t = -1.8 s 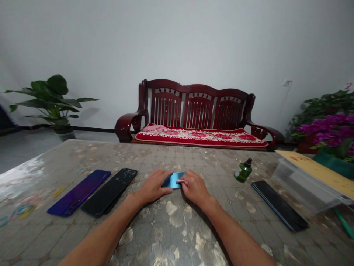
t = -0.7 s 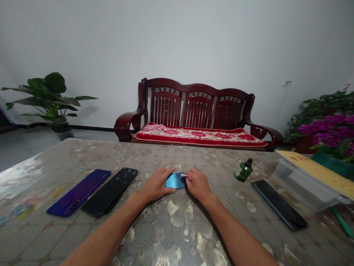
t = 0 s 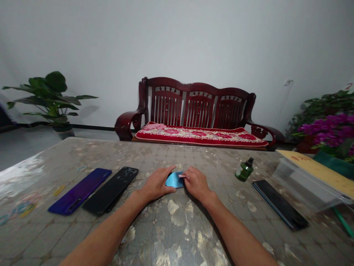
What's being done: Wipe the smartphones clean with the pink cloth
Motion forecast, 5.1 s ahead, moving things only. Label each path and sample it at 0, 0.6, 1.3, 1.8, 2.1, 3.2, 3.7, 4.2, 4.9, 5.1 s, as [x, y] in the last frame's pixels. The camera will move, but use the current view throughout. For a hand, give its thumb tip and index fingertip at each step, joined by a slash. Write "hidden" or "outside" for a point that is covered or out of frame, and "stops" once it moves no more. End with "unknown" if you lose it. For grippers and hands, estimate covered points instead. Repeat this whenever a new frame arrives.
light blue smartphone with black screen: [175, 180] [178, 179] [181, 175] [181, 176] [179, 177] [179, 178] [180, 178] [180, 179] [179, 184] [181, 187]
small pink cloth: [183, 176] [187, 179] [199, 169] [196, 169] [182, 175] [198, 168] [197, 170] [197, 171] [192, 175] [196, 173]
left hand: [174, 189]/[175, 168] [175, 189]/[177, 176] [175, 181]/[177, 178] [175, 179]/[175, 178] [175, 180]/[173, 179] [176, 181]/[175, 170] [173, 189]/[177, 172] [175, 190]/[178, 176] [170, 201]/[178, 178] [172, 202]/[179, 183]
right hand: [185, 175]/[184, 178] [190, 178]/[187, 181] [196, 168]/[194, 170] [198, 169]/[193, 168] [187, 176]/[182, 174] [194, 167]/[193, 168] [194, 169]/[193, 169] [194, 170]/[193, 172] [194, 176]/[191, 178] [198, 173]/[195, 175]

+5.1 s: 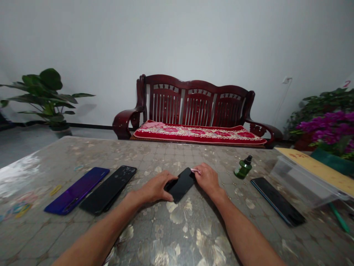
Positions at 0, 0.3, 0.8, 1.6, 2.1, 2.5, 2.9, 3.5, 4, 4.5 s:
light blue smartphone with black screen: [180, 185] [183, 188] [187, 190] [188, 190] [188, 190] [189, 190] stops
small pink cloth: [195, 171] [190, 175] [190, 175] [190, 171] [190, 176] [191, 178] [197, 172] [197, 172] [203, 169] [203, 169]
left hand: [171, 200]/[178, 181] [179, 205]/[184, 186] [180, 206]/[186, 192] [180, 208]/[185, 192] [181, 207]/[186, 193] [181, 208]/[186, 193] [180, 208]/[186, 192] [175, 187]/[182, 182] [180, 186]/[200, 180] [174, 191]/[184, 174]
right hand: [197, 171]/[194, 173] [193, 175]/[189, 177] [192, 175]/[189, 177] [192, 172]/[189, 173] [192, 176]/[188, 179] [193, 178]/[190, 181] [198, 173]/[194, 175] [192, 172]/[193, 174] [200, 165]/[200, 169] [200, 164]/[200, 169]

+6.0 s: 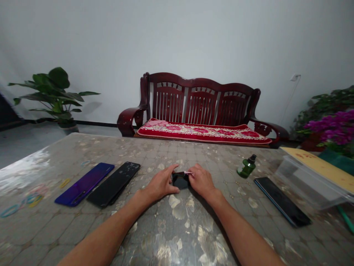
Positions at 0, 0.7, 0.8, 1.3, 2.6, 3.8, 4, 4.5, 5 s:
small pink cloth: [189, 173] [186, 173] [191, 171] [194, 176] [208, 177] [199, 171] [194, 172] [188, 174] [187, 174]
right hand: [192, 174]/[190, 175] [191, 174]/[189, 176] [194, 173]/[192, 175] [196, 177]/[194, 178] [208, 181]/[203, 182] [199, 172]/[197, 173] [197, 173]/[194, 174] [192, 174]/[190, 176] [190, 175]/[187, 177]

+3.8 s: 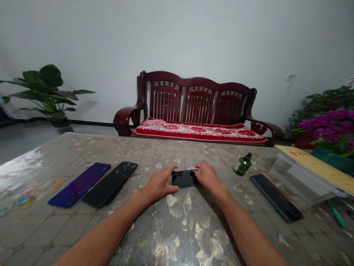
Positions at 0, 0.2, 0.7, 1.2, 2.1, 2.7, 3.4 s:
small pink cloth: [196, 169] [192, 171] [186, 172] [184, 173] [196, 167] [195, 168] [191, 174]
left hand: [175, 188]/[177, 169] [175, 188]/[177, 168] [175, 187]/[177, 168] [176, 188]/[177, 168] [182, 193]/[181, 185] [180, 192]/[181, 185] [181, 189]/[178, 186]
right hand: [196, 170]/[195, 172] [194, 172]/[191, 173] [190, 173]/[187, 174] [187, 173]/[184, 176] [198, 167]/[195, 168] [197, 169]/[194, 170] [192, 174]/[190, 176]

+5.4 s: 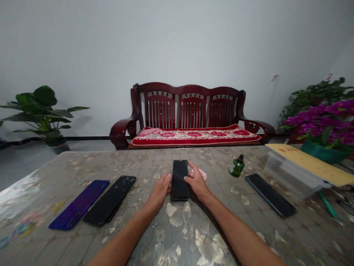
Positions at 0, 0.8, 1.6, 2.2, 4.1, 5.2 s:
light blue smartphone with black screen: [180, 180] [193, 187] [265, 189] [266, 193] [270, 194] [270, 194]
small pink cloth: [201, 174] [201, 174] [201, 174] [201, 174] [198, 174] [211, 171]
black smartphone: [112, 198] [112, 198] [112, 198] [112, 198] [103, 192] [183, 195]
left hand: [174, 177]/[176, 176] [168, 179]/[172, 181] [167, 195]/[170, 191] [166, 196]/[171, 192] [112, 185]/[111, 181] [179, 207]/[181, 183]
right hand: [184, 180]/[187, 164] [190, 199]/[189, 173] [268, 198]/[265, 176] [265, 198]/[260, 179] [198, 177]/[199, 168] [208, 168]/[206, 167]

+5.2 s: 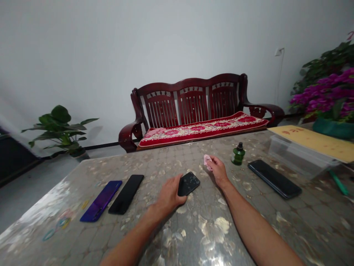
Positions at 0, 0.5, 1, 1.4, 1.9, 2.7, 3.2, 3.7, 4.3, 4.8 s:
small pink cloth: [208, 162] [206, 162] [204, 164] [199, 170] [190, 178] [191, 176] [187, 180] [190, 177] [185, 178] [186, 178]
black smartphone: [185, 186] [187, 184] [187, 185] [183, 186] [179, 189] [177, 190] stops
left hand: [183, 197]/[184, 176] [186, 194]/[186, 176] [186, 194]/[188, 180] [182, 199]/[179, 181] [174, 206]/[173, 189] [174, 203]/[173, 189] [174, 204]/[172, 190] [172, 202]/[171, 189] [173, 202]/[171, 186] [173, 203]/[171, 185]
right hand: [207, 159]/[206, 159] [205, 159]/[203, 162] [203, 160]/[203, 165] [196, 165]/[196, 167] [190, 177]/[189, 176] [195, 176]/[193, 176] [190, 180]/[187, 180] [191, 175]/[189, 176] [189, 178]/[185, 180] [189, 177]/[186, 178]

